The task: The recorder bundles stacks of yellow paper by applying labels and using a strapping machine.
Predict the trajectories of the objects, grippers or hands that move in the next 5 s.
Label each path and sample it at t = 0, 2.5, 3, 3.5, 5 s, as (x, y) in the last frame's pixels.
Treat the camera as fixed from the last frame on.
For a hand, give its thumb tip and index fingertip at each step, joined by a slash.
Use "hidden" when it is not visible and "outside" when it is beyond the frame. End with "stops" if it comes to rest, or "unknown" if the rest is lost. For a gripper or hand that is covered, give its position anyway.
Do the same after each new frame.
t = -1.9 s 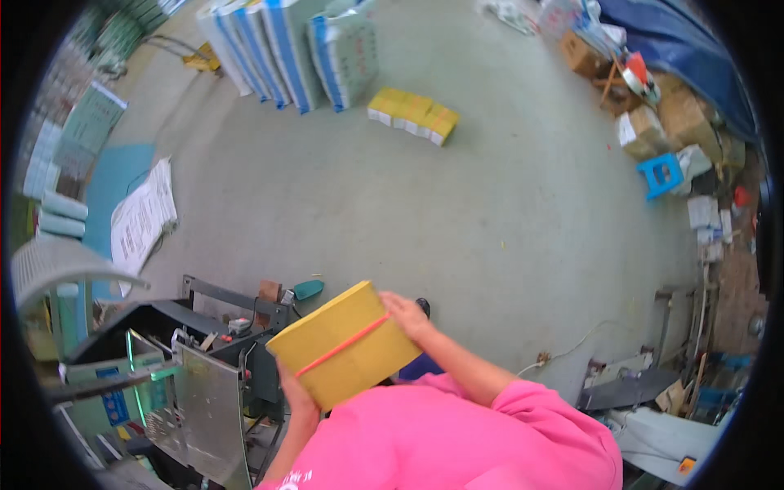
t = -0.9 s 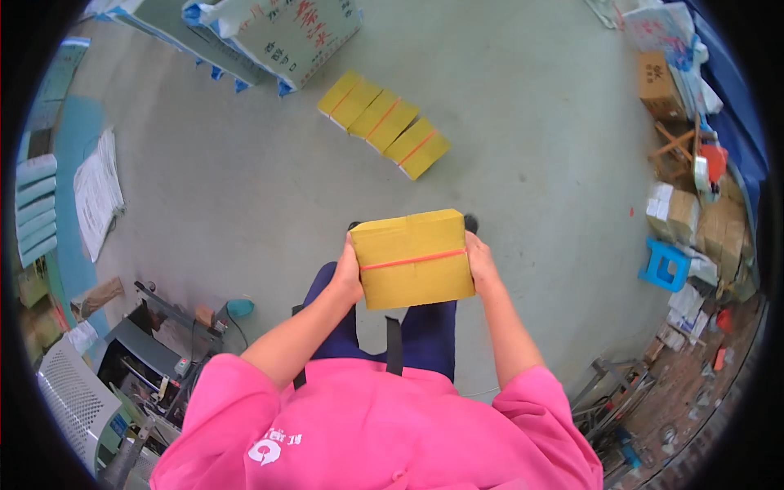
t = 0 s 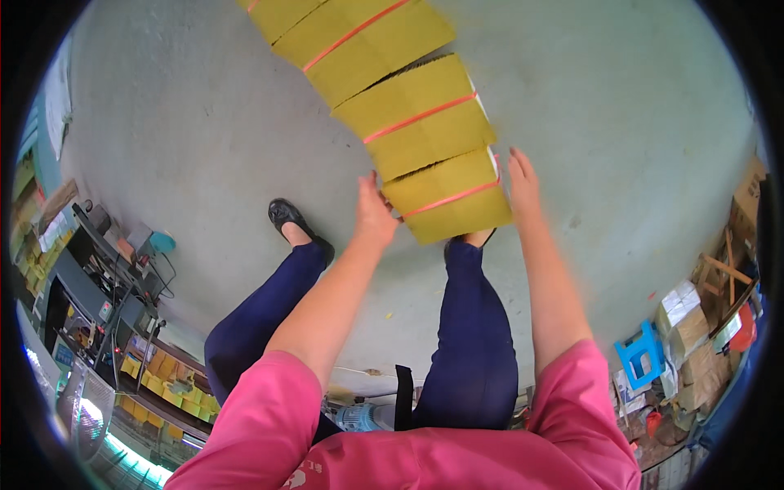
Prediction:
right hand: (500, 163)/(500, 153) (165, 359)/(166, 347) (162, 351)/(164, 341) (185, 387)/(188, 382) (188, 445)/(191, 443)

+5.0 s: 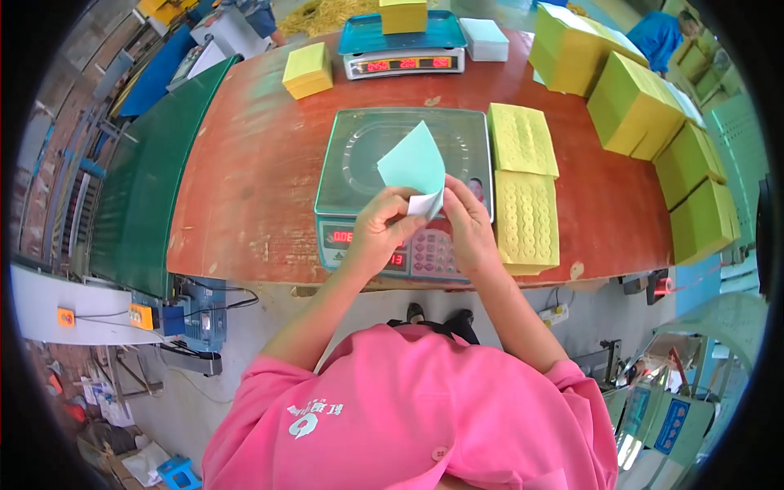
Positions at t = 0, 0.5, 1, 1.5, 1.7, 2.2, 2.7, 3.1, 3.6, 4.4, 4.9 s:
white paper label sheet: (413, 168) (415, 185) (412, 186) (410, 191) (410, 192) (406, 193) (403, 187) (375, 162) (565, 170) (726, 211) (725, 210)
white paper label sheet: hidden hidden hidden (431, 196) (434, 193) (429, 207) (428, 179) (443, 177) (570, 207) (637, 255) (650, 261)
left hand: (419, 222)/(415, 217) (404, 184)/(415, 186) (420, 180)/(412, 177) (418, 178)/(414, 181) (417, 184)/(413, 176) (415, 176)/(412, 188) (400, 177)/(401, 187) (328, 178)/(331, 181) (529, 167)/(534, 165) (711, 193)/(711, 189) (709, 195)/(707, 191)
right hand: (448, 191)/(431, 179) (440, 194)/(432, 183) (432, 202)/(426, 181) (442, 200)/(434, 196) (446, 200)/(444, 198) (438, 203)/(440, 205) (439, 194)/(441, 167) (442, 200)/(435, 173) (582, 229)/(581, 222) (641, 272)/(638, 269) (655, 272)/(658, 261)

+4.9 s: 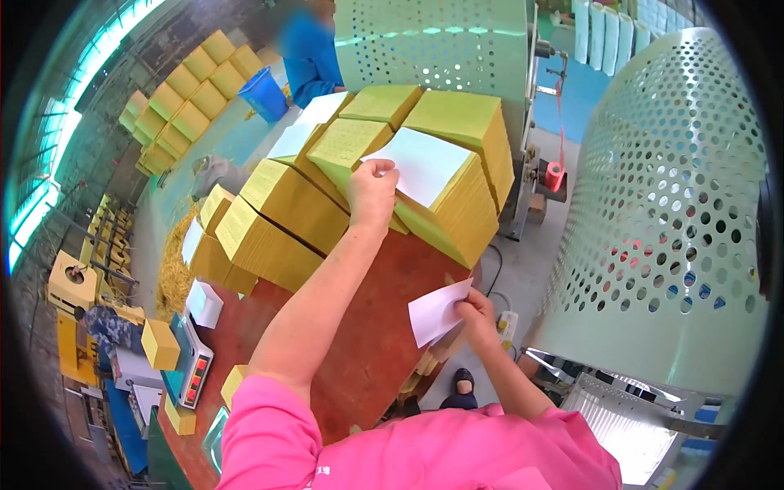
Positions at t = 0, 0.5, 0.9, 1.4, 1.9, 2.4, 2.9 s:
white paper label sheet: (418, 164) (422, 163) (429, 171) (396, 289) (380, 305) (523, 438) hidden
white paper label sheet: (439, 312) (468, 272) (487, 237) (459, 327) (465, 373) (587, 482) (662, 457)
unstrapped stack of yellow paper: (439, 198) (439, 198) (443, 195) (410, 291) (414, 324) (551, 445) (611, 430)
left hand: (398, 175)/(396, 170) (398, 172)/(394, 170) (416, 137)/(407, 132) (403, 267)/(424, 254) (378, 308)/(374, 274) (532, 443)/(539, 412) (586, 422)/(587, 403)
right hand: (459, 307)/(450, 296) (485, 270)/(480, 258) (496, 237)/(494, 224) (466, 329)/(459, 314) (478, 380)/(471, 366) (599, 486)/(598, 473) (663, 452)/(658, 450)

